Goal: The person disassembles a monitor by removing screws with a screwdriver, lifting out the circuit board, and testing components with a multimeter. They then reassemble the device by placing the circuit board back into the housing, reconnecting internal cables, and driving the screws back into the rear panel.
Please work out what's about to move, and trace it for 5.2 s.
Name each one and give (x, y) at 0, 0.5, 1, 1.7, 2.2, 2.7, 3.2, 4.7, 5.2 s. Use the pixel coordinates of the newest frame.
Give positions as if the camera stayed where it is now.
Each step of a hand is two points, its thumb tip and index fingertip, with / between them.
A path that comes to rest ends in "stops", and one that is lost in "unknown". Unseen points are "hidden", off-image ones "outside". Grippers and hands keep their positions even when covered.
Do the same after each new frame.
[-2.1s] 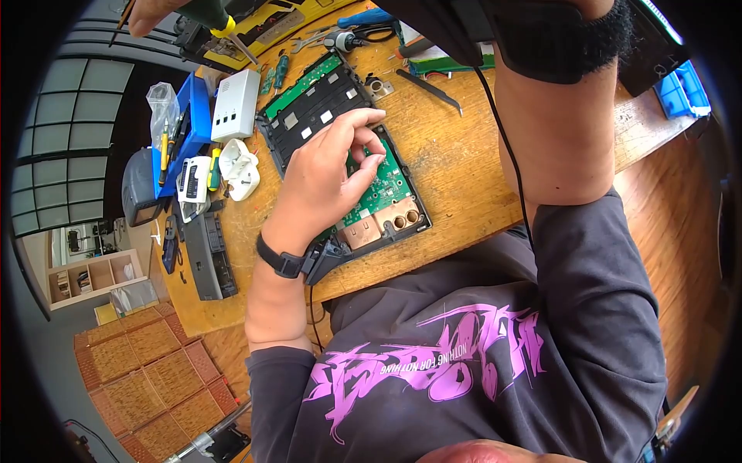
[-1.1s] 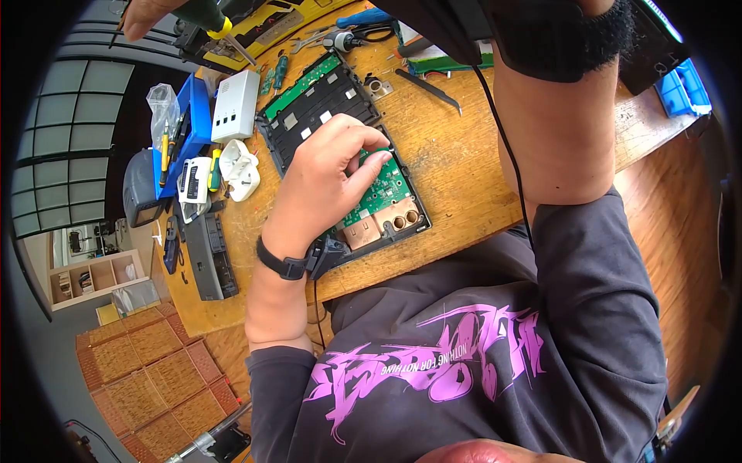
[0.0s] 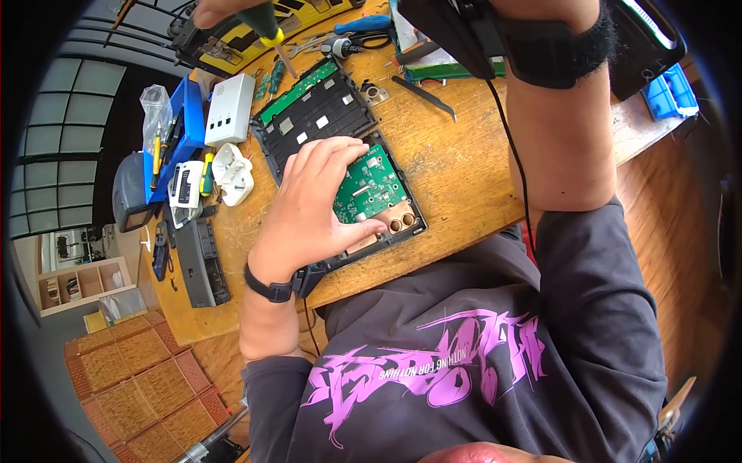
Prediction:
green and yellow screwdriver: hidden (387, 72) (386, 98) (381, 100) (377, 96) (375, 94) (376, 85) (403, 44) (388, 50)
left hand: (372, 222)/(368, 149) (368, 216)/(366, 151) (370, 216)/(366, 151) (368, 217)/(365, 151) (366, 217)/(362, 151) (366, 218)/(362, 152) (368, 212)/(361, 149) (360, 134)/(365, 127) (299, 182)/(296, 175)

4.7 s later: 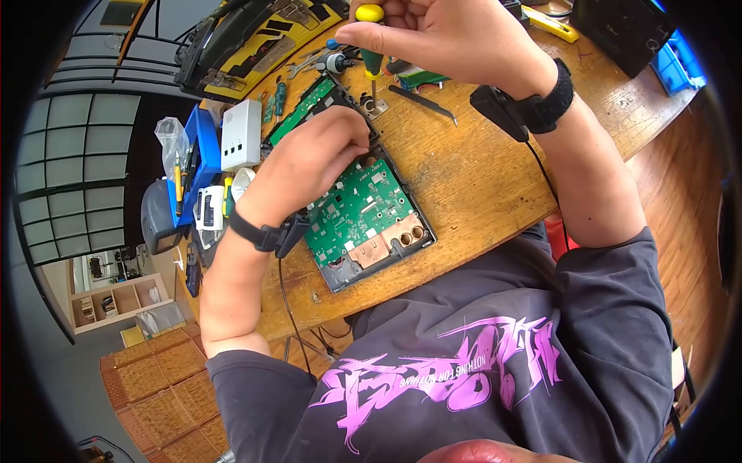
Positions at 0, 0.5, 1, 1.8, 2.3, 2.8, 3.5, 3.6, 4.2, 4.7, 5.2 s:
green and yellow screwdriver: (372, 61) (361, 70) (360, 73) (364, 76) (374, 69) (378, 67) (381, 71) stops
tiny metal screw: hidden (315, 202) (314, 221) (353, 197) (378, 176) (385, 177) (385, 176) (384, 176) (383, 173) (386, 177) (386, 178)
left hand: (358, 153)/(361, 145) (306, 205)/(301, 200) (302, 224)/(307, 219) (336, 204)/(341, 198) (367, 181)/(366, 172) (374, 179)/(375, 171) (373, 177)/(375, 167) (373, 178)/(374, 167) (371, 176)/(374, 168) (374, 181)/(375, 174) (369, 185)/(376, 178)
right hand: (354, 32)/(379, 26) (346, 45)/(365, 39) (348, 49)/(359, 40) (347, 52)/(368, 43) (353, 45)/(377, 35) (356, 45)/(378, 35) (357, 46)/(377, 31) stops

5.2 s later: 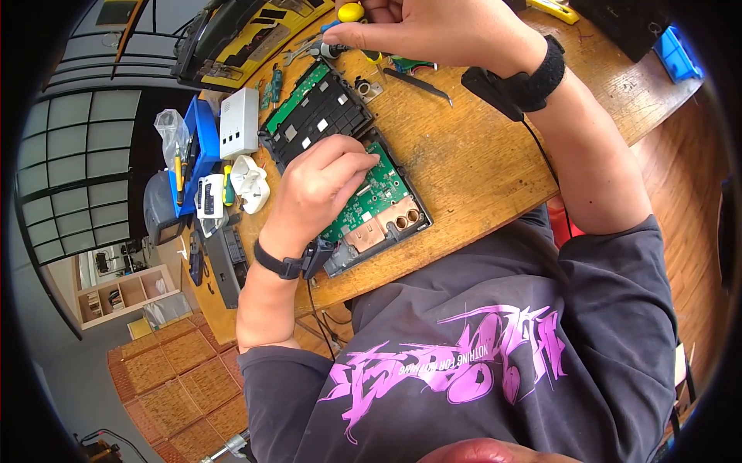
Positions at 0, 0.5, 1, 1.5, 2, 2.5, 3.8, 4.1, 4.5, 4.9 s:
green and yellow screwdriver: (370, 53) (371, 53) (371, 53) (373, 53) (373, 54) (367, 53) (287, 166) (295, 160) stops
tiny metal screw: (379, 161) (379, 161) (379, 160) (379, 161) (380, 161) hidden hidden hidden (313, 199) (313, 199)
left hand: (362, 168)/(369, 160) (364, 165)/(370, 157) (363, 168)/(370, 158) (363, 167)/(371, 159) (363, 166)/(371, 159) (338, 161)/(341, 153) (285, 188)/(282, 186) stops
right hand: (340, 33)/(363, 16) (343, 31)/(365, 17) (342, 32)/(363, 16) (345, 31)/(364, 13) (346, 32)/(365, 15) (341, 34)/(365, 18) (283, 160)/(267, 135) (292, 151)/(274, 127) (299, 153)/(279, 126) (299, 157)/(278, 128)

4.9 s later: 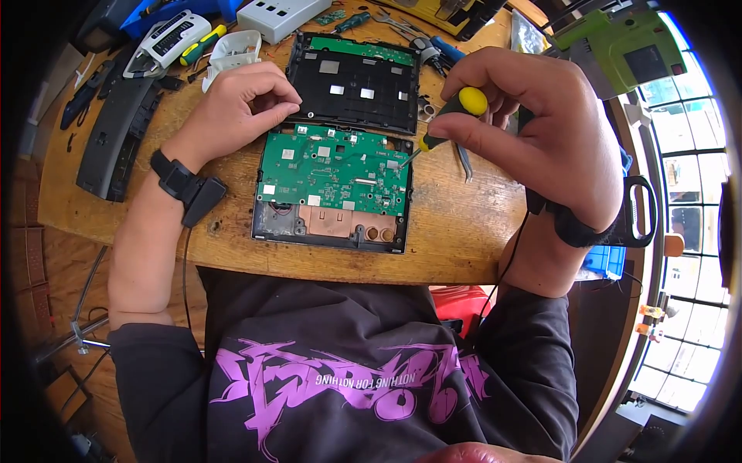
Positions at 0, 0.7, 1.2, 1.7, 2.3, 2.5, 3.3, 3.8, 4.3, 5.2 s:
right hand: (449, 133)/(462, 96) (424, 118)/(451, 97) (424, 125)/(444, 107) (442, 120)/(454, 107) (423, 106)/(449, 86) (434, 118)/(450, 98) (438, 126)/(453, 100) (444, 130)/(480, 110) (449, 145)/(461, 111) (462, 131)/(466, 109)

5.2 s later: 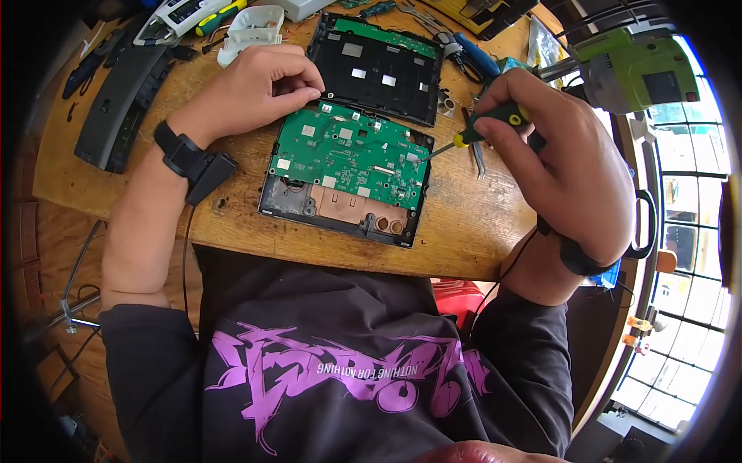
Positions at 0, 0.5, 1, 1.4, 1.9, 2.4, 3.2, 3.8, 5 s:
green and yellow screwdriver: (473, 132) (474, 139) (474, 132) (481, 150) (483, 148) (478, 141) (484, 140) (482, 134) (477, 131)
left hand: (311, 94)/(312, 89) (312, 94)/(312, 90) (313, 95)/(314, 90) (319, 118)/(321, 89) (313, 180)/(355, 108) stops
right hand: (493, 128)/(498, 108) (471, 115)/(520, 133) (478, 113)/(506, 108) (491, 162)/(498, 131) (477, 164)/(506, 142) (494, 153)/(503, 125) (484, 157)/(502, 122) (479, 141)/(508, 123) (490, 152)/(506, 121)

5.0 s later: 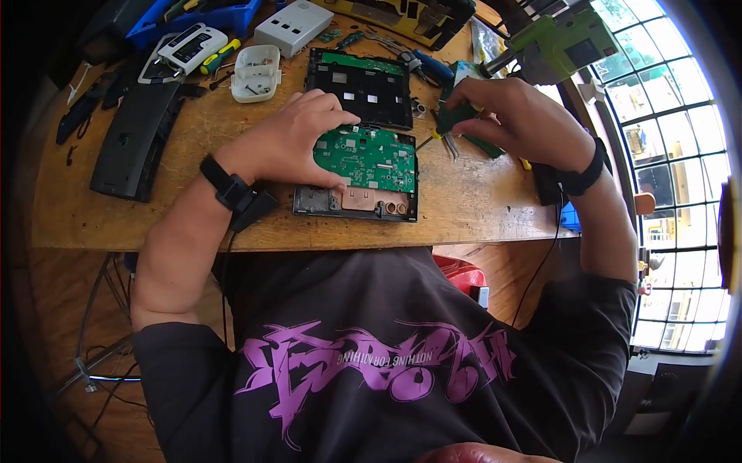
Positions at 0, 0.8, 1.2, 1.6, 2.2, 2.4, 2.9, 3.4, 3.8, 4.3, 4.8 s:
right hand: (461, 131)/(466, 111) (448, 100)/(485, 114) (450, 103)/(467, 100) (462, 116)/(465, 108) (494, 92)/(465, 114) (490, 86)/(460, 118) (481, 82)/(457, 104) (498, 88)/(467, 115) (493, 88)/(473, 118) (504, 87)/(468, 112) (481, 95)/(471, 134)

